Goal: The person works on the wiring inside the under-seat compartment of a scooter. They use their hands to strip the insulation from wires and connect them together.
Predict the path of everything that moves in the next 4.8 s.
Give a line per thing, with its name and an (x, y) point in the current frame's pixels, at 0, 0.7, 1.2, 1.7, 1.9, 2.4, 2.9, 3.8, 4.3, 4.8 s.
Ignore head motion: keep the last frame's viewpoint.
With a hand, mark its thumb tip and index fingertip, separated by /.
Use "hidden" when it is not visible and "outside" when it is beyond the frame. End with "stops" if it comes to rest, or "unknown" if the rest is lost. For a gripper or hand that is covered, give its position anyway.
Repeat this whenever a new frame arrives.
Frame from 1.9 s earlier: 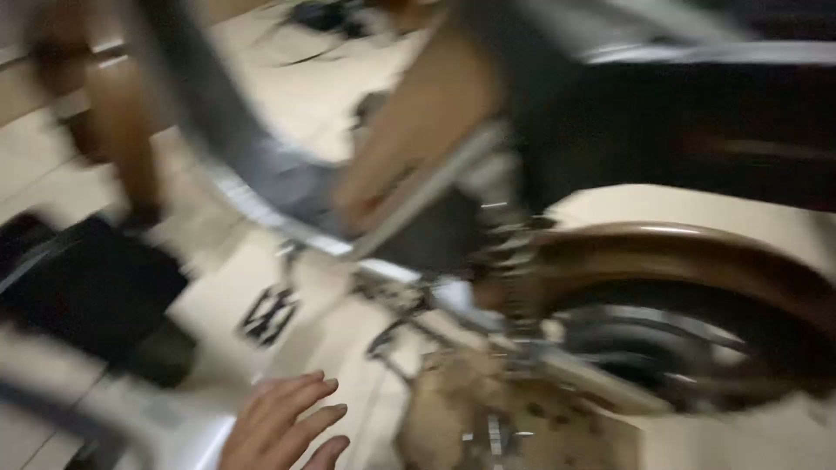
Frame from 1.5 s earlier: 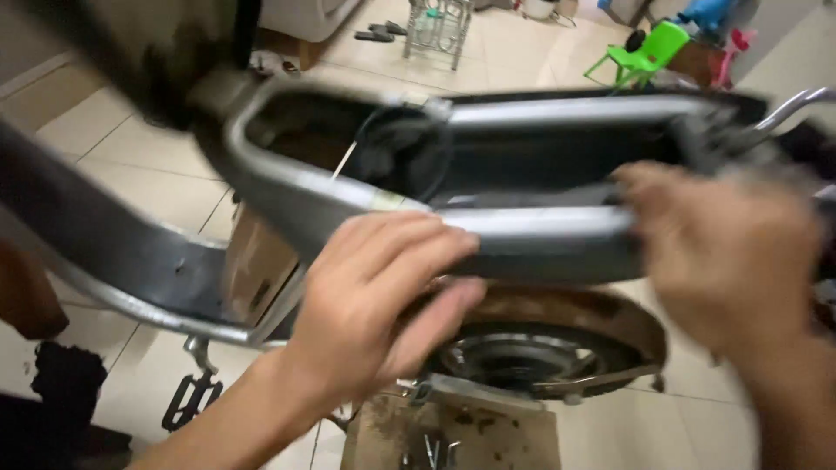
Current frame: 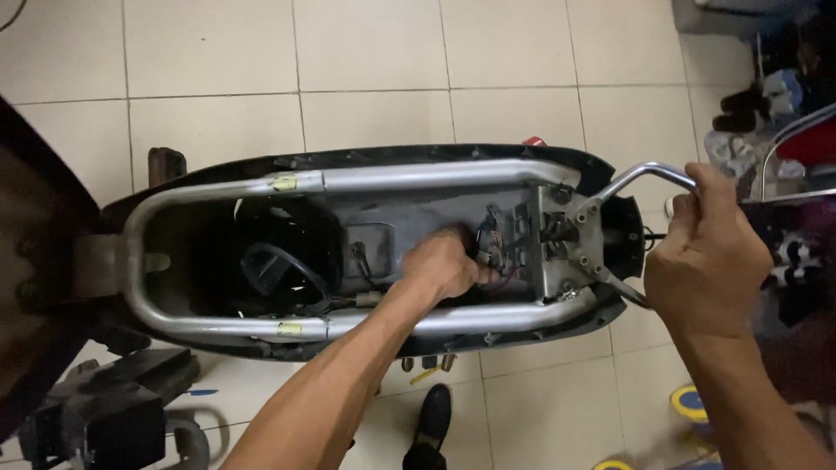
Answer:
wire bundle with white connector: (486, 248) (470, 263) (489, 287) (475, 286) (479, 273) (466, 301) (463, 288) (453, 286) (463, 280) (451, 268)
left hand: (494, 275)/(457, 263) (461, 267)/(464, 254) (467, 269)/(481, 276) (478, 276)/(481, 283) (478, 259)/(479, 279) (471, 283)/(476, 285) (466, 295)/(458, 255) (444, 268)/(455, 258) (461, 269)/(459, 267) (447, 254)/(455, 262)
right hand: (683, 201)/(687, 167) (676, 228)/(674, 200) (673, 230)/(672, 199) (673, 229)/(673, 197) (674, 227)/(674, 196) (671, 221)/(668, 188) (669, 218)/(666, 190) (665, 221)/(667, 198) stops

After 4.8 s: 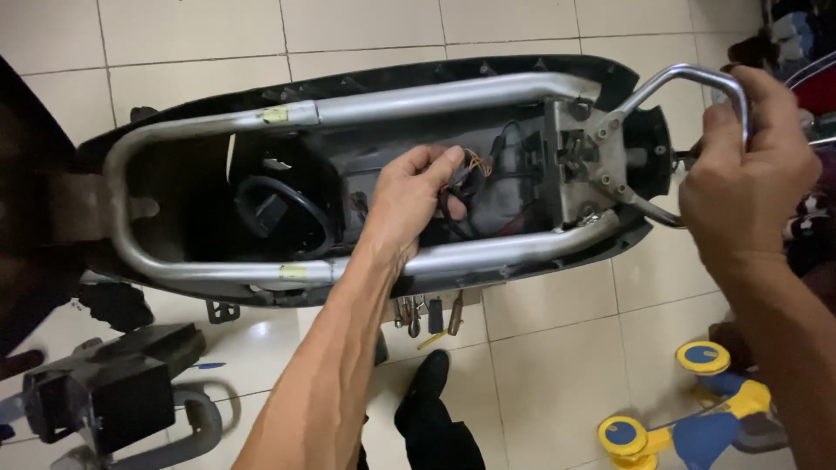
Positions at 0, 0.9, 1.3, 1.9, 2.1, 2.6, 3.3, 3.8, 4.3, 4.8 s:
wire bundle with white connector: (464, 167) (463, 172) (469, 203) (479, 199) (492, 204) (452, 195) (448, 193) (454, 190) (453, 175) (458, 166)
left hand: (459, 150)/(468, 161) (454, 158)/(461, 165) (466, 192)/(469, 174) (482, 172)/(486, 183) (516, 204)/(498, 222) (469, 183)/(475, 179) (453, 170)/(477, 174) (452, 160)/(478, 173) (440, 162)/(460, 160) (452, 157)/(462, 149)

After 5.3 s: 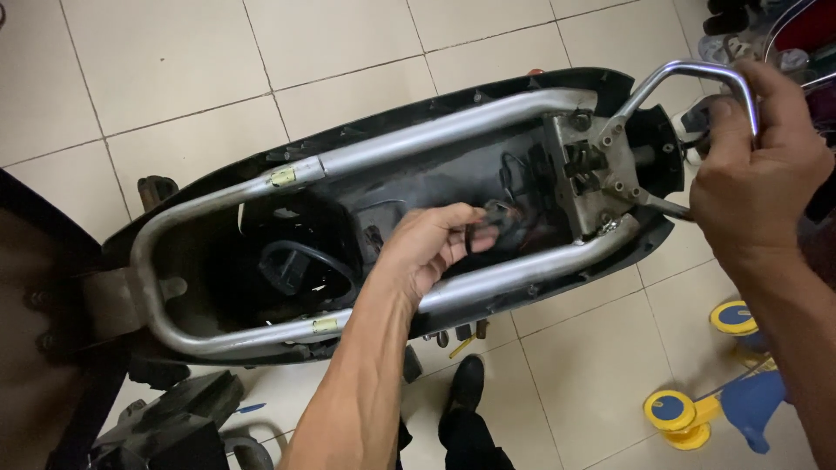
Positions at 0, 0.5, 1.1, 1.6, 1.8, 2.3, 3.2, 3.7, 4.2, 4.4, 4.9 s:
wire bundle with white connector: (492, 215) (490, 221) (463, 175) (464, 161) (458, 156) (464, 157) (496, 190) (493, 188) (499, 190) (498, 187) (507, 191)
left hand: (479, 214)/(486, 216) (510, 252)/(476, 219) (493, 192)/(491, 183) (480, 177)/(487, 178) (468, 174)/(483, 167) (469, 173)/(473, 149) (499, 204)/(509, 176) (498, 199)/(493, 186) (498, 209)/(492, 173) (497, 205)/(492, 171) (512, 205)/(503, 169)
right hand: (725, 95)/(730, 68) (727, 96)/(733, 65) (724, 99)/(729, 70) (724, 101)/(734, 66) (724, 100)/(732, 66) (726, 103)/(731, 71) (729, 99)/(732, 71) (512, 174)/(521, 149) (523, 207)/(514, 181) (517, 199)/(517, 176) (520, 202)/(519, 183)

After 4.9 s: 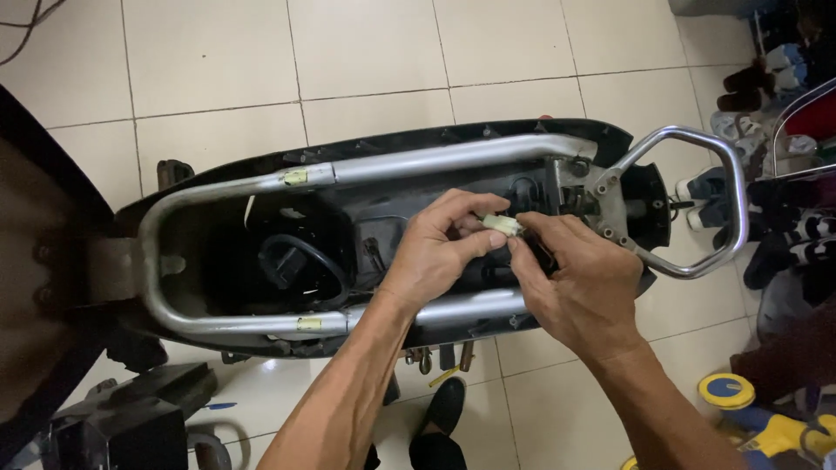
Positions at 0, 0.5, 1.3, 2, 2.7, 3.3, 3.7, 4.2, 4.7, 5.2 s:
wire bundle with white connector: (503, 225) (501, 233) (500, 240) (506, 237) (506, 232) (503, 231) (502, 237) (512, 239) (496, 235) hidden
left hand: (506, 239)/(503, 204) (503, 242)/(507, 227) (507, 253)/(506, 238) (503, 243)/(513, 233) (507, 237)/(513, 220) (497, 215)/(508, 240) (499, 221)/(509, 237) (506, 229)/(513, 232) (500, 241)/(508, 221) (496, 242)/(512, 240)
right hand: (514, 236)/(515, 218) (522, 240)/(516, 222) (520, 247)/(517, 235) (522, 249)/(514, 229) (523, 243)/(511, 219) (513, 234)/(514, 217) (513, 241)/(511, 228) (512, 241)/(510, 227) (510, 247)/(506, 231) (506, 251)/(515, 243)

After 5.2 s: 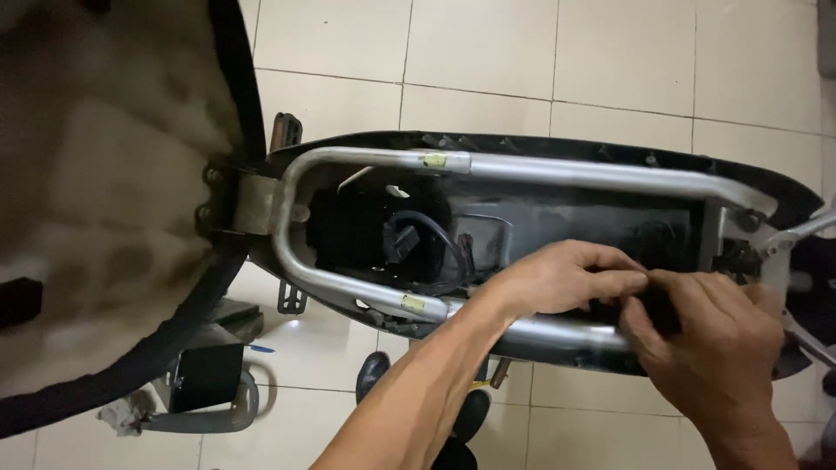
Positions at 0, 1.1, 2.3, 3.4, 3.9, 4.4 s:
left hand: (642, 281)/(646, 282) (636, 268)/(636, 283) (620, 283)/(633, 287) (631, 281)/(642, 286) (631, 277)/(635, 280) (628, 281)/(636, 267)
right hand: (635, 291)/(648, 286) (641, 290)/(645, 275) (645, 300)/(650, 278) (658, 299)/(664, 286) (657, 271)/(636, 274) (667, 281)/(645, 277)

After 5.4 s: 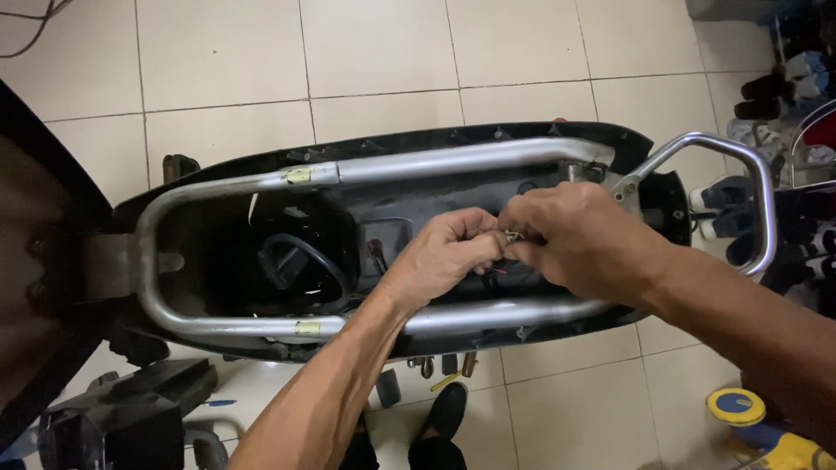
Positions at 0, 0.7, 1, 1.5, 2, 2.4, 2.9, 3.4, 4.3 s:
right hand: (517, 248)/(509, 243) (525, 253)/(520, 241) (525, 254)/(522, 237) (524, 252)/(514, 235) (518, 248)/(514, 234) (517, 235)/(503, 230) (508, 228)/(510, 241) (511, 225)/(505, 233) (517, 258)/(521, 244)

